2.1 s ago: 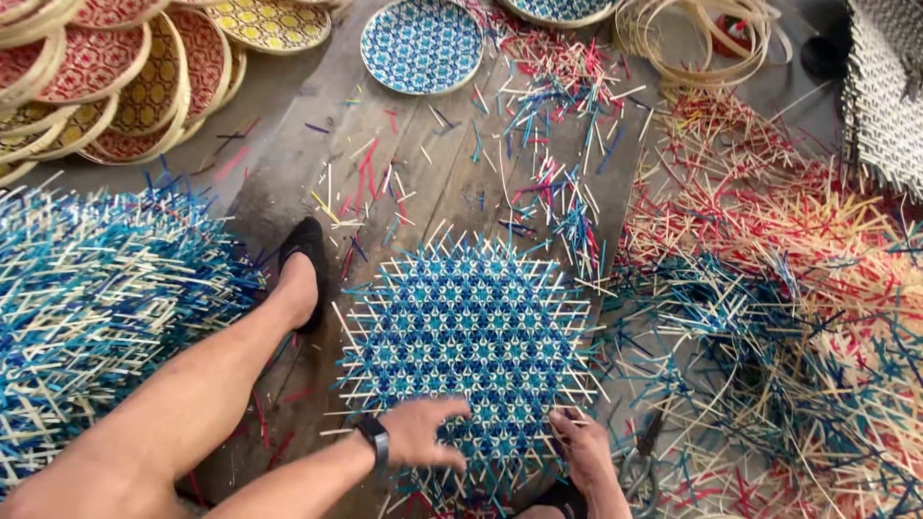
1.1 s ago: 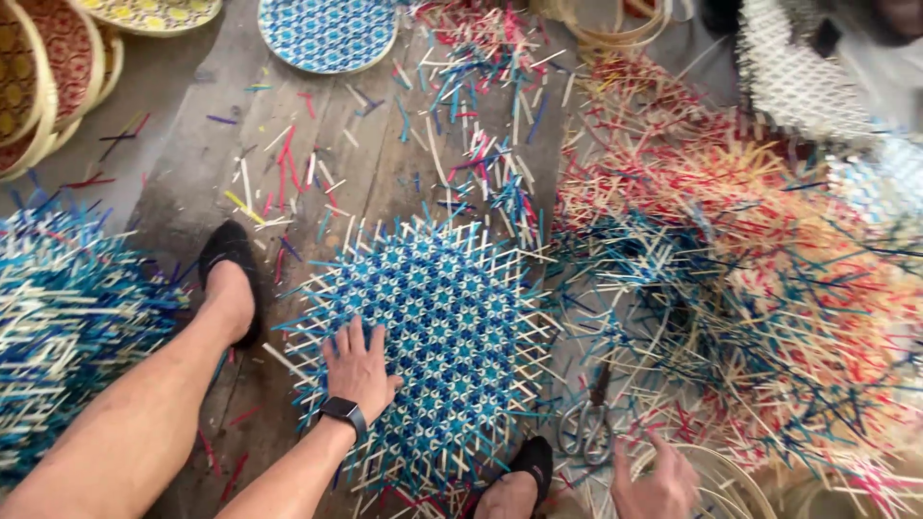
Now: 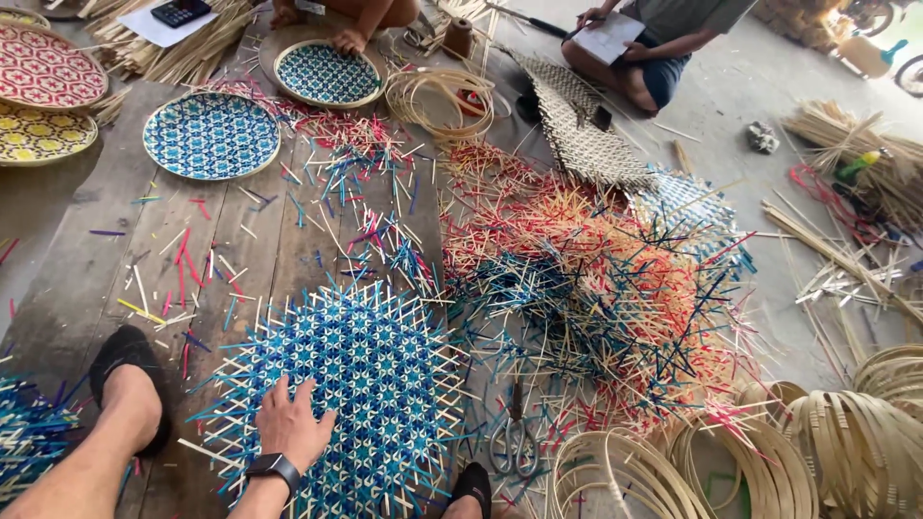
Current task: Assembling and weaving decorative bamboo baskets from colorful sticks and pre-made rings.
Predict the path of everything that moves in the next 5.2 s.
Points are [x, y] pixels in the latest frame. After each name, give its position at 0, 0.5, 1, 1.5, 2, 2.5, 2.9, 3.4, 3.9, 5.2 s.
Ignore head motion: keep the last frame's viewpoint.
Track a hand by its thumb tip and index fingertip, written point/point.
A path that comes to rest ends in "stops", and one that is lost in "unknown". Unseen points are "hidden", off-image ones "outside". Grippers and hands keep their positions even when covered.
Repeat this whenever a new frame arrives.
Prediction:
blue patterned woven bamboo mat: [340, 404] outside stops
thin bamboo hoop: hidden [482, 386] [394, 368] [399, 430] [424, 469] [403, 448] [400, 384] [399, 439] [390, 378] [350, 424]
left hand: [332, 414]/[312, 380] [354, 331]/[386, 333] [249, 326]/[261, 352] [380, 372]/[387, 405] [385, 357]/[389, 424] [273, 350]/[289, 374] [270, 339]/[274, 373] [295, 337]/[291, 375] [242, 351]/[252, 387] [264, 448]/[260, 431]

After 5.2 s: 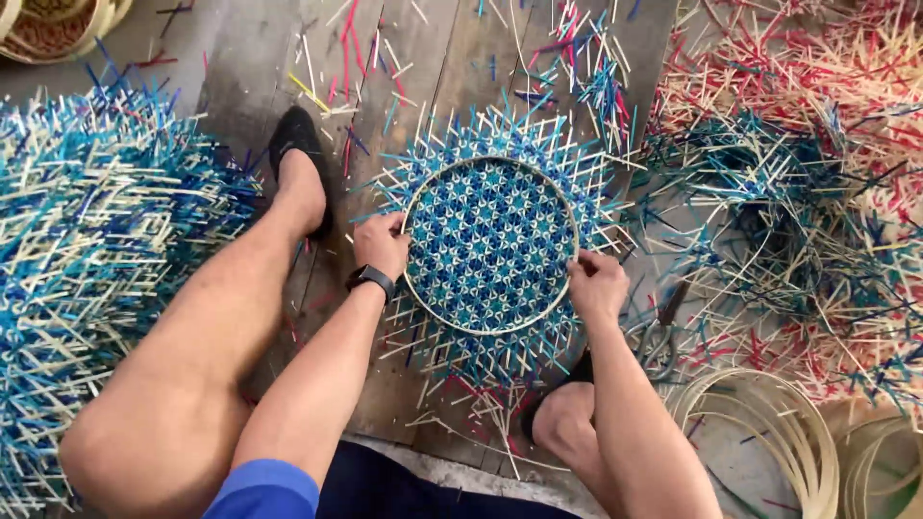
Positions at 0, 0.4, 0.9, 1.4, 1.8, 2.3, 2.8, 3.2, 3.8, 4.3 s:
thin bamboo hoop: [489, 245] [488, 242] [480, 254] [486, 251] [487, 247] [481, 257] [483, 256] [484, 270] [487, 258] hidden
left hand: [407, 234]/[407, 217] [403, 232]/[409, 197] [403, 235]/[392, 219] [407, 227]/[401, 215] [410, 228]/[402, 216] [406, 226]/[397, 206] [495, 176]/[492, 176] [485, 190]/[490, 191] [499, 175]/[491, 177] [497, 173]/[493, 179]
right hand: [572, 264]/[582, 253] [571, 258]/[581, 254] [565, 263]/[572, 260] [571, 267]/[577, 263] [568, 264]/[575, 260] [568, 268]/[574, 259] [450, 296]/[454, 272] [452, 290]/[457, 284] [516, 187]/[514, 187] [531, 196]/[548, 198]

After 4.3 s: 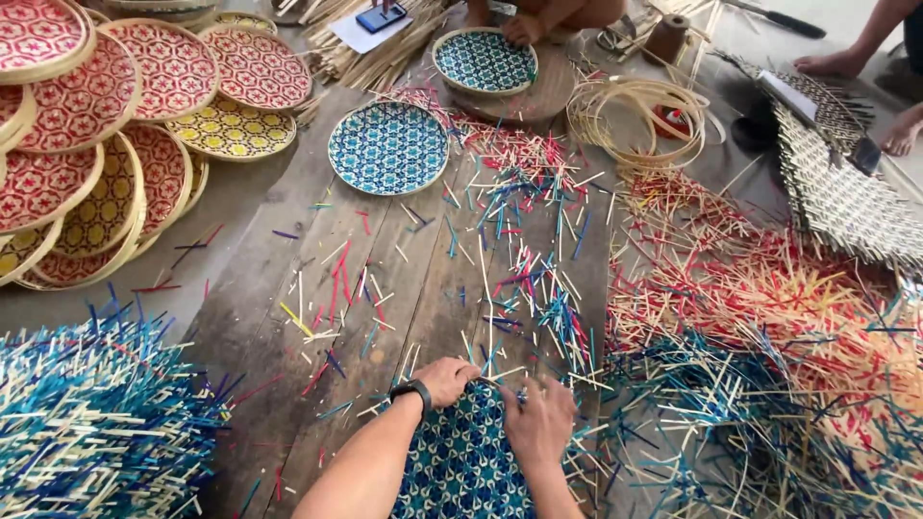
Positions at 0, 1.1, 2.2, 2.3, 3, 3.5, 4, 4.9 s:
blue patterned woven bamboo mat: [469, 458] [467, 458] [468, 471] [475, 467] [475, 453] [485, 467] [514, 478] [499, 473]
thin bamboo hoop: hidden hidden [469, 472] [475, 469] [475, 452] [485, 469] [512, 484] [498, 476]
left hand: [478, 367]/[476, 370] [486, 370]/[467, 385] [435, 385]/[427, 388] [431, 401]/[418, 382] [403, 417]/[389, 405] [388, 400]/[402, 422] [410, 419]/[436, 425] outside/[500, 418]
right hand: [510, 391]/[528, 390] [528, 385]/[529, 408] [537, 406]/[542, 408] [562, 421]/[565, 421] [622, 511]/[626, 507] [576, 466]/[580, 470] [629, 494]/[616, 481] outside

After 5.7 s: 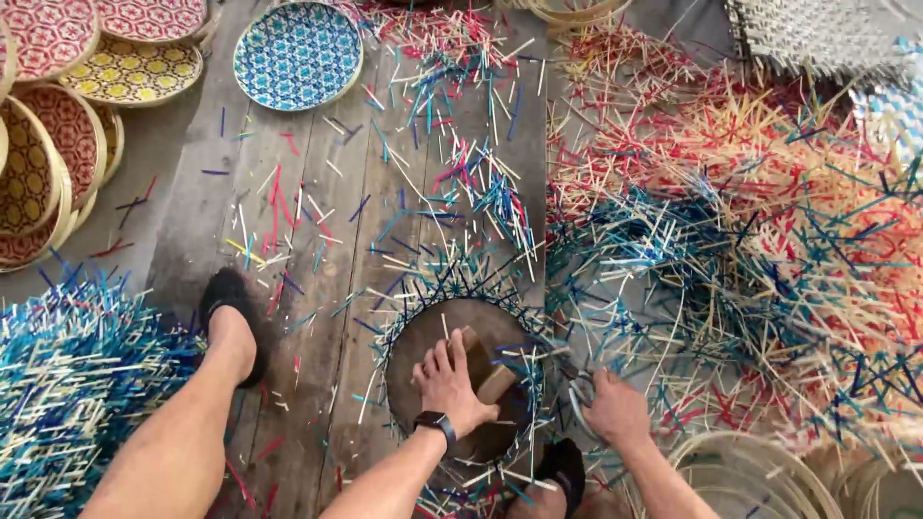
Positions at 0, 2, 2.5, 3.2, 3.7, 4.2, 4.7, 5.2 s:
large metal scissors: [574, 382] hidden hidden [565, 400] [573, 385] [572, 387] [570, 380] [563, 369]
blue and white woven offcut fringe: hidden [578, 381] [578, 381] [589, 384] [594, 364] [566, 395] [559, 435] [556, 439]
left hand: [494, 416]/[452, 333] [469, 443]/[449, 348] [474, 440]/[452, 347] [475, 431]/[453, 346] [492, 425]/[469, 344] [476, 438]/[484, 358] [456, 443]/[488, 370] [448, 439]/[490, 391]

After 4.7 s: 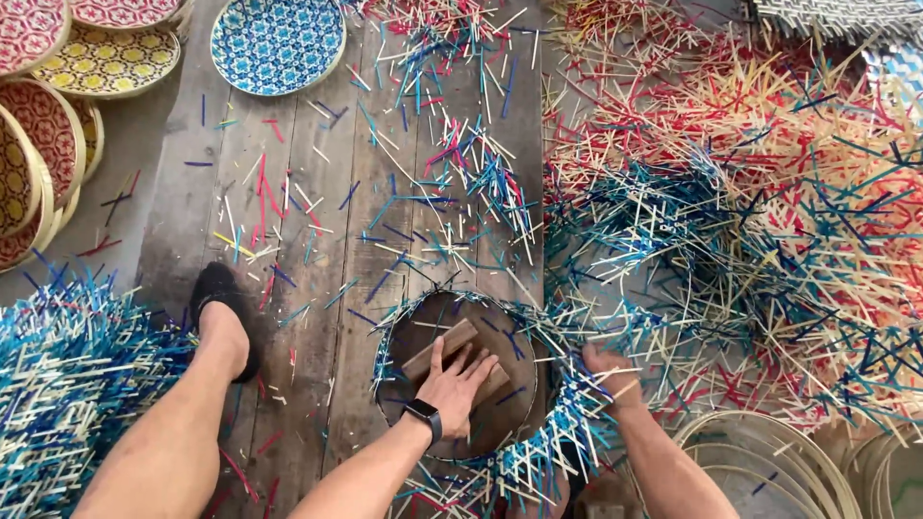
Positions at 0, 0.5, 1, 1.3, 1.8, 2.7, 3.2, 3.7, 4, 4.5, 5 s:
blue patterned woven bamboo mat: [464, 375] [456, 370] [460, 378] [460, 377] [461, 373] [458, 369] [457, 368] [453, 368] [449, 370] [451, 368] [438, 376]
thin bamboo hoop: [464, 376] [456, 370] [460, 378] [460, 377] [461, 373] [458, 369] [457, 368] [453, 368] [449, 370] [451, 368] [438, 376]
round wooden mold with two handles: [463, 375] [456, 370] [460, 377] [458, 377] [460, 373] [456, 369] [457, 368] [455, 367] [451, 370] [452, 369] [433, 371]
large metal scissors: [574, 358] [567, 347] [570, 349] [572, 351] [576, 353] [564, 364] [559, 358] [552, 349] [514, 322] [543, 329] [653, 381]
blue and white woven offcut fringe: [565, 418] [563, 422] [555, 404] [561, 405] [539, 422] [567, 361] [578, 333] [570, 319] [557, 315] [538, 320] [620, 316]
left hand: [462, 428]/[492, 355] [454, 423]/[494, 375] [459, 425]/[495, 385] [449, 434]/[491, 394] [471, 401]/[447, 357] [504, 403]/[456, 334] [490, 419]/[462, 339] [468, 433]/[468, 347] [466, 430]/[467, 351] [450, 435]/[472, 359] [373, 466]/[386, 415]
right hand: [588, 360]/[589, 349] [588, 359]/[591, 353] [574, 356]/[579, 337] [588, 364]/[591, 355] [584, 378]/[594, 359] [585, 369]/[589, 359] [585, 369]/[580, 357] [579, 357]/[579, 353] [556, 355]/[563, 336] [555, 354]/[566, 329] [628, 368]/[639, 384]

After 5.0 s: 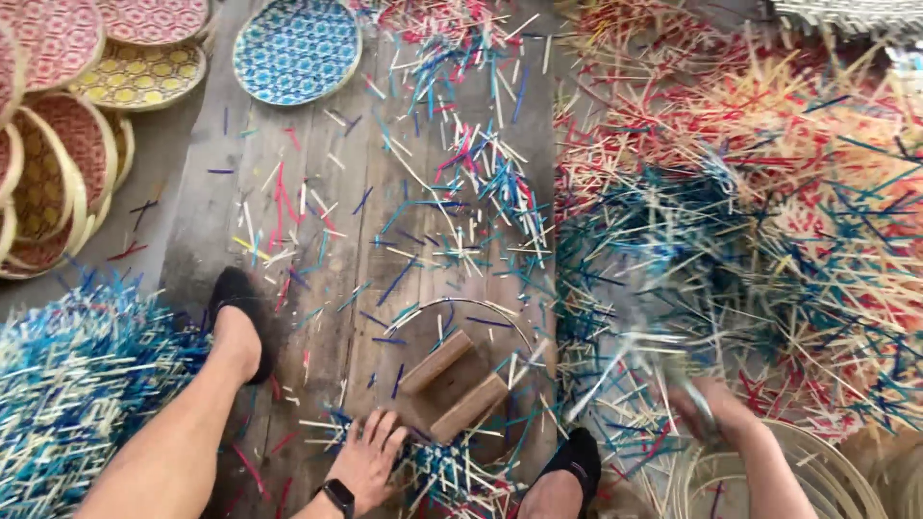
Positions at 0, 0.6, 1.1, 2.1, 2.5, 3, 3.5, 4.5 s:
blue patterned woven bamboo mat: [456, 383] [456, 383] [455, 375] [461, 384] [466, 390] [464, 382] [460, 379] [546, 371]
thin bamboo hoop: [456, 383] [456, 383] [455, 375] [461, 384] [466, 390] [464, 382] [460, 379] [541, 383]
round wooden mold with two handles: [454, 385] [454, 385] [446, 376] [460, 386] [464, 391] [463, 377] [461, 368] [551, 379]
large metal scissors: [684, 392] [721, 269] [620, 367] [628, 390] [628, 390] [628, 390] [628, 390] hidden
blue and white woven offcut fringe: [649, 324] [727, 232] [789, 396] [789, 396] [789, 396] [789, 396] [789, 396] hidden
left hand: [394, 472]/[407, 422] [617, 214]/[643, 160] [473, 297]/[471, 287] [408, 329]/[402, 326] [395, 359]/[378, 360] [410, 426]/[418, 427] [448, 443]/[443, 425] [515, 397]/[501, 346]
right hand: [657, 380]/[669, 396] [698, 291]/[716, 306] [600, 399]/[628, 385] [530, 416]/[545, 421] [533, 423]/[550, 428] [538, 411]/[536, 417] [522, 427]/[517, 431] [514, 381]/[525, 359]

